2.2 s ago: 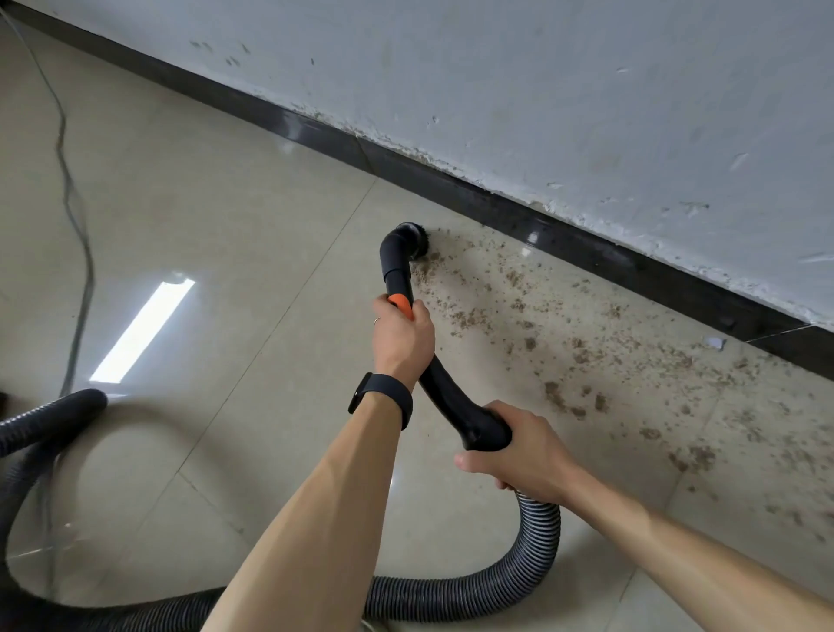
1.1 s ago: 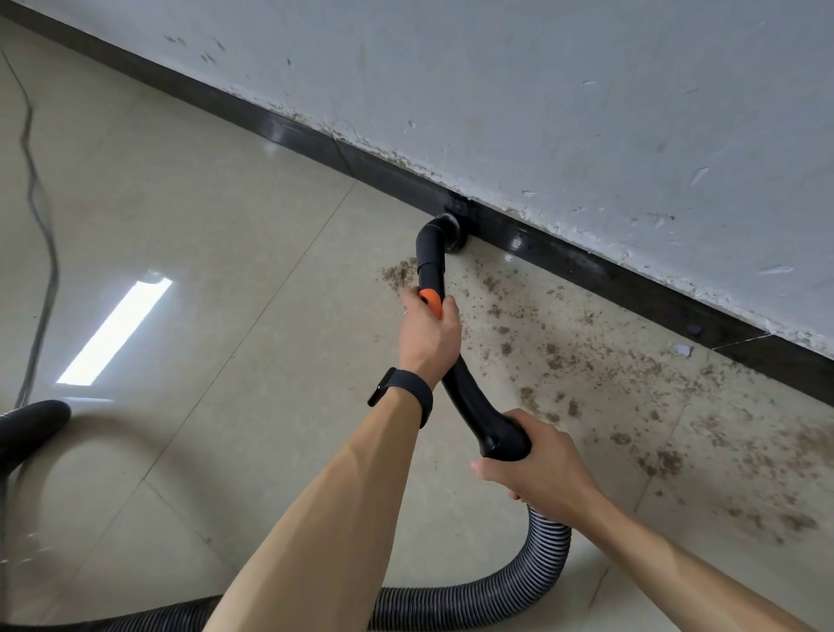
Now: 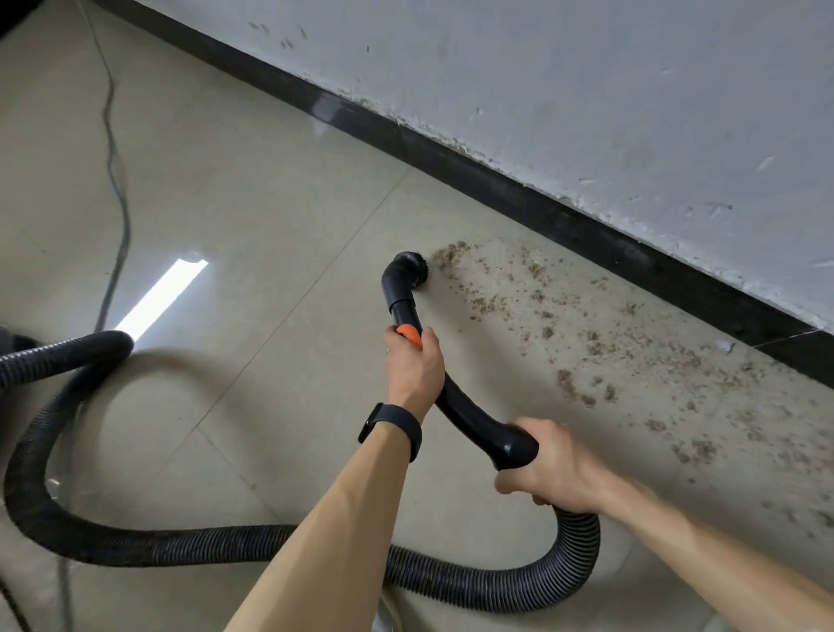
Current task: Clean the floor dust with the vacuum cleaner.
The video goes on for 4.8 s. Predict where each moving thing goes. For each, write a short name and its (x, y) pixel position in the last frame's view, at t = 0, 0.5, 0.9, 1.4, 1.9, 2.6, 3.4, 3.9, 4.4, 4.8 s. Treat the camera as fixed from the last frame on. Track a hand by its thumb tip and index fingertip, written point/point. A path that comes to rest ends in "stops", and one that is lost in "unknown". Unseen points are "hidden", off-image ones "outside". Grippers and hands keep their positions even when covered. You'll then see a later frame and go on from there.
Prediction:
black vacuum wand with ribbed hose: (440, 384) (462, 370) (474, 362) (500, 358) (527, 358) (482, 309) (434, 423) (473, 422) (494, 393) (524, 393)
left hand: (426, 331)/(413, 335) (448, 313)/(434, 316) (463, 306)/(456, 309) (491, 294)/(474, 296) (519, 294)/(503, 295) (476, 251)/(462, 260) (415, 368)/(403, 372) (449, 360)/(435, 363) (473, 331)/(458, 333) (506, 329)/(492, 329)
right hand: (500, 487)/(510, 461) (506, 468)/(518, 445) (517, 462)/(526, 439) (538, 458)/(545, 434) (559, 460)/(567, 437) (519, 393)/(529, 375) (508, 531)/(516, 496) (543, 530)/(553, 501) (550, 500)/(559, 471) (577, 501)/(588, 477)

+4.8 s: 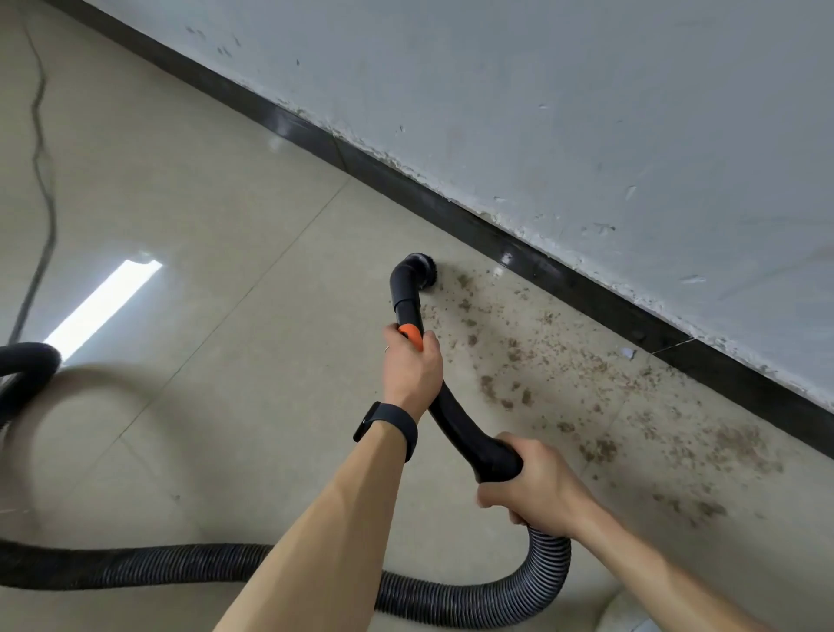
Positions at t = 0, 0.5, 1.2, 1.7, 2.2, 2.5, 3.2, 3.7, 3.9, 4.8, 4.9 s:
black vacuum wand with ribbed hose: (438, 397) (474, 389) (449, 347) (401, 357) (387, 450) (418, 461) (456, 434) (489, 425) (502, 421) (412, 399) (402, 414)
left hand: (426, 337)/(414, 336) (467, 326)/(453, 326) (444, 286)/(428, 288) (390, 306)/(380, 312) (367, 391)/(351, 392) (391, 394)/(373, 394) (440, 364)/(424, 358) (480, 354)/(461, 346) (493, 350)/(470, 339) (397, 339)/(381, 342) (386, 357)/(370, 359)
right hand: (479, 499)/(490, 476) (509, 495)/(516, 474) (484, 439)/(493, 420) (451, 450)/(464, 427) (459, 552)/(471, 519) (484, 567)/(494, 534) (509, 548)/(513, 519) (531, 541)/(535, 512) (544, 536)/(546, 509) (467, 496)/(477, 470) (466, 513)/(475, 484)

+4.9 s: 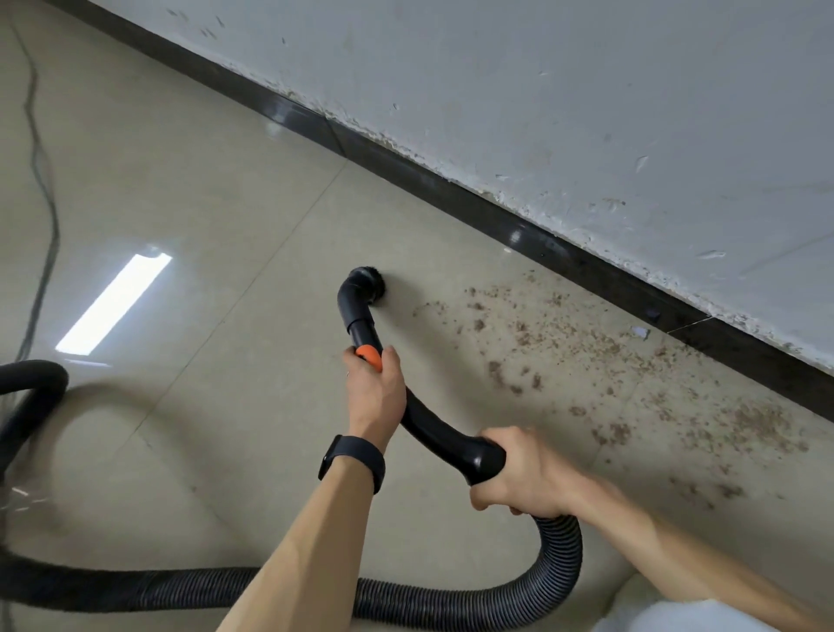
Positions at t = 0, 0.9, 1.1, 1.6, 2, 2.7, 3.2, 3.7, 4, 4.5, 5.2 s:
black vacuum wand with ribbed hose: (407, 405) (467, 361) (466, 345) (378, 377) (395, 475) (426, 481) (456, 464) (411, 439) (376, 458) (360, 618) outside
left hand: (389, 347)/(373, 349) (456, 297)/(438, 301) (457, 280)/(441, 288) (364, 317)/(354, 324) (362, 407)/(342, 406) (397, 414)/(381, 415) (450, 391)/(438, 388) (412, 365)/(401, 379) (381, 388)/(367, 390) (353, 533)/(339, 535) (440, 589)/(415, 560)
right hand: (474, 503)/(483, 473) (509, 463)/(521, 442) (504, 441)/(515, 423) (429, 468)/(437, 445) (464, 574)/(465, 533) (513, 601)/(517, 559) (497, 600)/(515, 570) (436, 567)/(454, 547) (398, 593)/(417, 566) outside outside

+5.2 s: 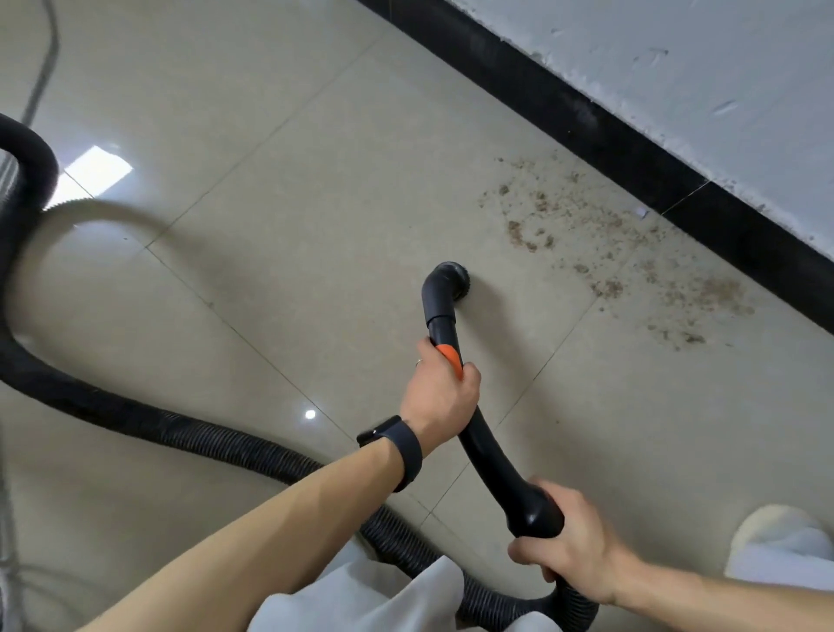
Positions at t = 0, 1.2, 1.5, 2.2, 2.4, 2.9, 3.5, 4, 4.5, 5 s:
black vacuum wand with ribbed hose: (469, 424) (476, 318) (489, 301) (505, 254) (511, 244) (524, 251) (558, 241) (567, 246) (504, 290) (479, 350)
left hand: (467, 366)/(443, 351) (479, 267)/(464, 265) (489, 248)/(474, 253) (505, 202)/(492, 206) (513, 196)/(498, 198) (526, 203)/(512, 203) (565, 192)/(548, 194) (574, 195)/(555, 198) (506, 244)/(493, 248) (461, 278)/(441, 284)
right hand: (516, 559)/(526, 528) (500, 423)/(514, 414) (526, 401)/(536, 388) (528, 340)/(541, 332) (530, 331)/(543, 325) (537, 340)/(552, 335) (570, 329)/(586, 325) (581, 337)/(593, 331) (532, 396)/(547, 380) (507, 436)/(511, 408)

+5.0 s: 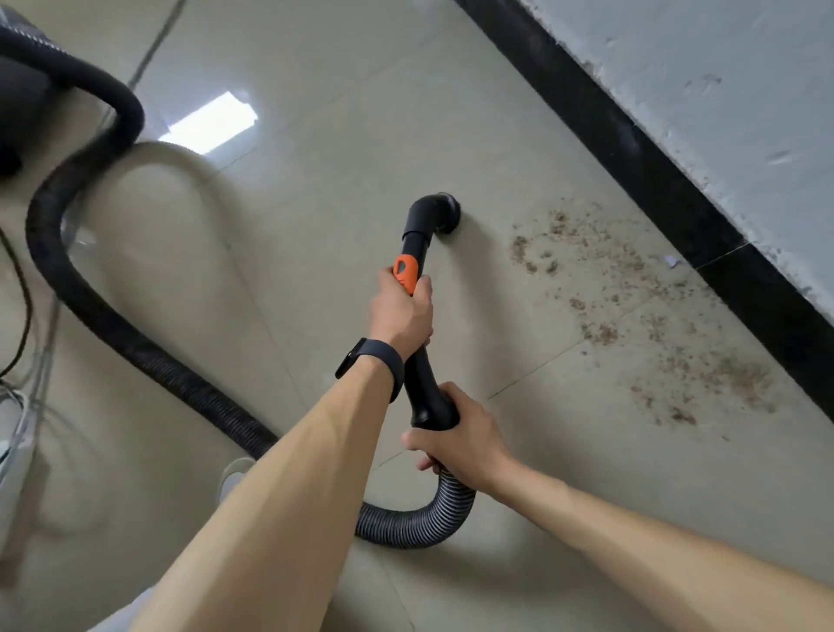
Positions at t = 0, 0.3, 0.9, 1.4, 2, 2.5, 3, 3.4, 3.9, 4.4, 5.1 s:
black vacuum wand with ribbed hose: (416, 352) (414, 377) (419, 402) (425, 400) (493, 366) (529, 337) (578, 331) (597, 334) (484, 347) (464, 404) (533, 381)
left hand: (423, 278)/(408, 279) (412, 300)/(394, 303) (428, 333)/(407, 315) (436, 333)/(419, 303) (499, 305)/(483, 280) (541, 276)/(517, 251) (595, 268)/(575, 245) (619, 268)/(594, 243) (496, 288)/(479, 267) (473, 337)/(458, 311) (541, 314)/(522, 284)
right hand: (406, 440)/(426, 417) (413, 446)/(427, 415) (414, 458)/(424, 440) (417, 451)/(438, 433) (493, 423)/(512, 402) (525, 389)/(544, 371) (568, 379)/(588, 360) (582, 378)/(599, 362) (478, 402)/(498, 379) (454, 463)/(473, 440) (522, 434)/(532, 412)

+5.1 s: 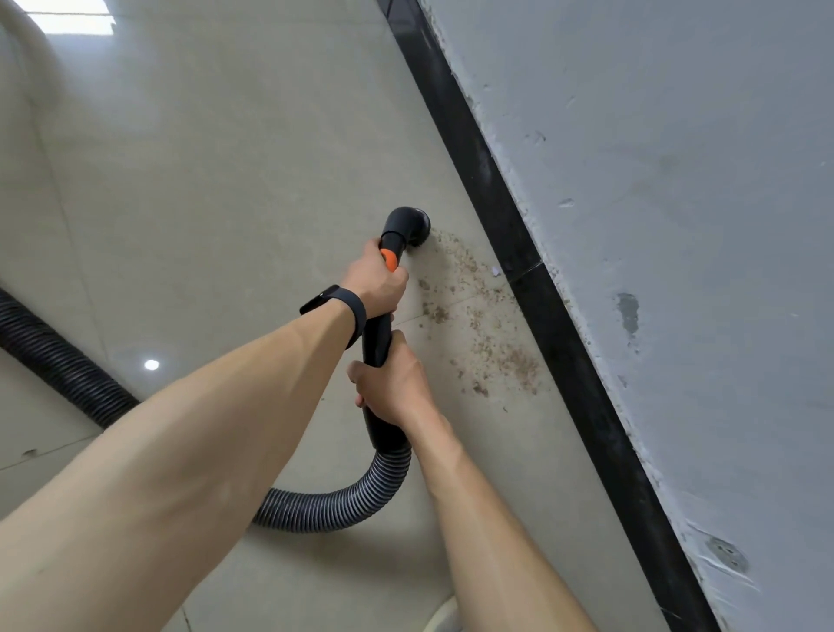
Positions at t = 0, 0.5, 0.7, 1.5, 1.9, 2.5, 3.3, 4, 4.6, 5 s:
black vacuum wand with ribbed hose: (378, 328) (428, 330) (444, 334) (359, 318) (328, 349) (363, 349) (430, 356) (423, 341) (297, 348) (314, 373)
left hand: (398, 270)/(387, 246) (455, 276)/(441, 250) (474, 284)/(460, 259) (388, 266)/(376, 238) (357, 292)/(349, 263) (395, 295)/(386, 266) (465, 311)/(456, 280) (457, 294)/(447, 268) (332, 294)/(319, 265) (349, 319)/(343, 291)
right hand: (359, 370)/(371, 354) (410, 365)/(419, 356) (425, 369)/(433, 360) (340, 361)/(358, 350) (303, 395)/(324, 384) (342, 392)/(359, 383) (408, 393)/(419, 385) (404, 378)/(415, 369) (274, 402)/(301, 393) (290, 426)/(316, 418)

